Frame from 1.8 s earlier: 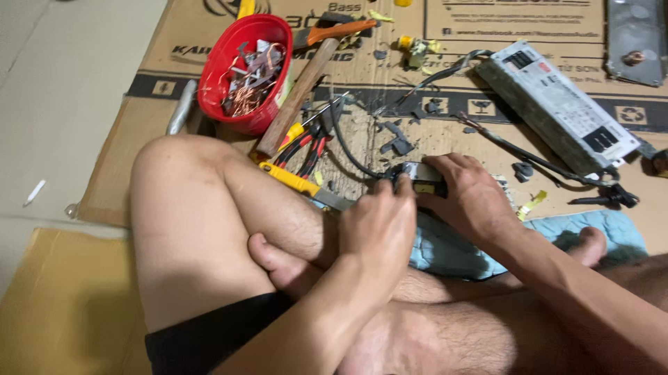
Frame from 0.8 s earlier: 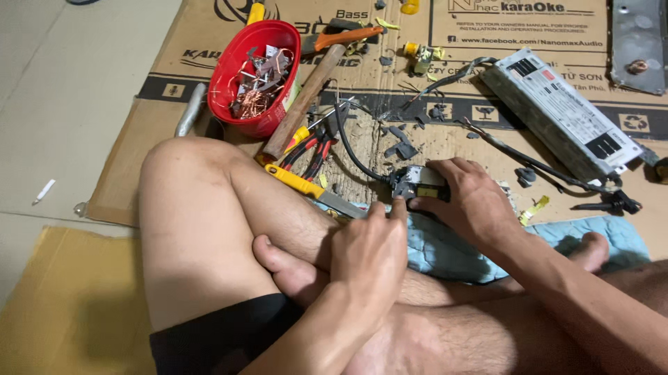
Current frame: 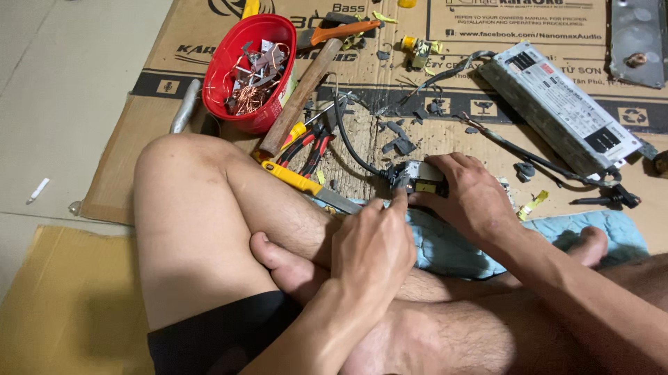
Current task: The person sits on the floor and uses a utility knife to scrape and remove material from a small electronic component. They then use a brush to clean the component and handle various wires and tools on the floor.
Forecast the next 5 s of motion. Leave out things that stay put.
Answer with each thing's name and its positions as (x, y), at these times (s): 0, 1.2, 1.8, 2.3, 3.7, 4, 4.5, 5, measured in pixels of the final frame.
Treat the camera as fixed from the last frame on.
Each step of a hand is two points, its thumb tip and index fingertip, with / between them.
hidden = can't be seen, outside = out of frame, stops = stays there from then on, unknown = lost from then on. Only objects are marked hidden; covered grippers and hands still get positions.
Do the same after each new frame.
left hand: (393, 222)/(396, 189) (401, 222)/(399, 187) (400, 211)/(400, 181) (398, 209)/(398, 182) (392, 207)/(393, 182) (397, 206)/(402, 183) (400, 200)/(397, 180) (401, 202)/(398, 174)

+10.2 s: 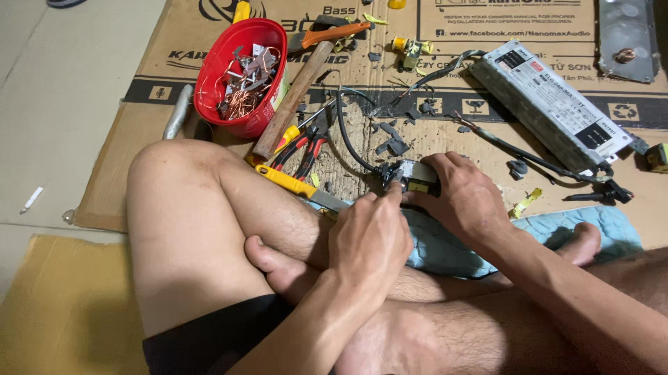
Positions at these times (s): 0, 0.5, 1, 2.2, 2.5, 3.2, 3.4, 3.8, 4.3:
small circuit board with black cable: (420, 178) (421, 177) (420, 177) (441, 167) (440, 173) (434, 183) (436, 184) (436, 184) (427, 174)
yellow-handled knife: (301, 187) (301, 187) (301, 187) (337, 207) (339, 187) (306, 184) (315, 209) (306, 192) (300, 143)
left hand: (390, 213)/(392, 183) (399, 202)/(396, 177) (395, 211)/(395, 184) (329, 204)/(332, 198) (328, 186)/(331, 191) (389, 167)/(389, 165) (385, 185)/(388, 170) (372, 177)/(382, 167) (364, 149)/(384, 143)
right hand: (408, 198)/(426, 166) (413, 197)/(427, 165) (410, 199)/(427, 165) (436, 189)/(466, 158) (452, 186)/(470, 172) (438, 172)/(459, 181) (438, 172)/(460, 180) (439, 174)/(460, 181) (422, 186)/(438, 160)

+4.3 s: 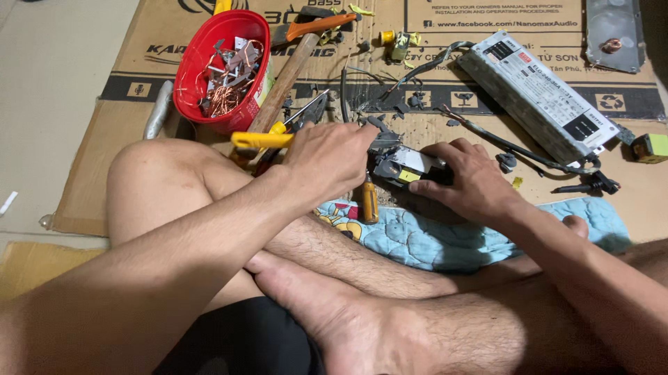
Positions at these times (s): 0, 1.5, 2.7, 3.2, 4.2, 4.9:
yellow-handled knife: (284, 141) (305, 135) (293, 171) (297, 192) (303, 196) (303, 127)
left hand: (351, 146)/(371, 138) (384, 156)/(369, 165) (365, 165)/(365, 171) (364, 174)/(372, 160) (371, 179)/(377, 172) (376, 151)/(369, 156)
right hand: (411, 181)/(426, 155) (403, 193)/(425, 158) (398, 188)/(427, 157) (391, 185)/(428, 160) (403, 184)/(434, 167) (397, 186)/(432, 168)

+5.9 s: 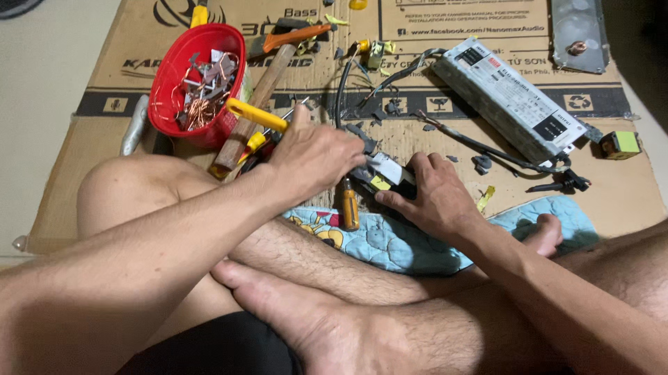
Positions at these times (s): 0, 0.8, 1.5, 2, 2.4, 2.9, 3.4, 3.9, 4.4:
small circuit board with black cable: (389, 178) (390, 178) (398, 181) (392, 180) (398, 179) (392, 180) (397, 177) (405, 177) (409, 180)
yellow-handled knife: (278, 123) (282, 185) (298, 196) (285, 194) (295, 179) (279, 188) (271, 197) (275, 197) (279, 196)
left hand: (360, 161)/(344, 160) (366, 181)/(358, 179) (383, 190)/(371, 177) (360, 169)/(355, 174) (370, 183)/(367, 174) (349, 179)/(347, 180) (356, 162)/(350, 167) (363, 158)/(355, 162) (368, 159)/(359, 164)
right hand: (374, 194)/(410, 175) (376, 193)/(413, 177) (377, 194)/(415, 174) (372, 194)/(413, 174) (372, 194)/(412, 174) (373, 196)/(413, 174) (395, 204)/(429, 173) (417, 200)/(423, 177) (429, 207)/(442, 204)

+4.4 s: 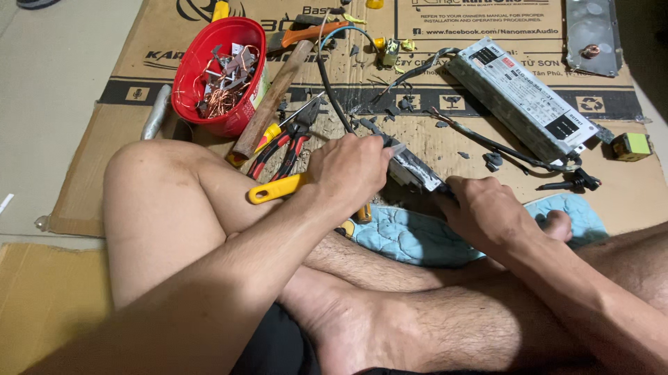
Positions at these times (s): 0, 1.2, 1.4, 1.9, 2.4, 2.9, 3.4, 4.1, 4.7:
small circuit board with black cable: (423, 175) (421, 160) stops
yellow-handled knife: (296, 183) (293, 198) (297, 185) (282, 168) (286, 176) (301, 186) (294, 173) (293, 177) (302, 178)
left hand: (385, 149)/(375, 156) (389, 155)/(384, 170) (387, 149)/(375, 159) (372, 133)/(365, 137) (369, 144)/(363, 150) (381, 162)/(380, 165) (368, 160)/(370, 156) (373, 156)/(369, 157) (383, 156)/(380, 159)
right hand: (442, 201)/(455, 199) (434, 178)/(443, 184) stops

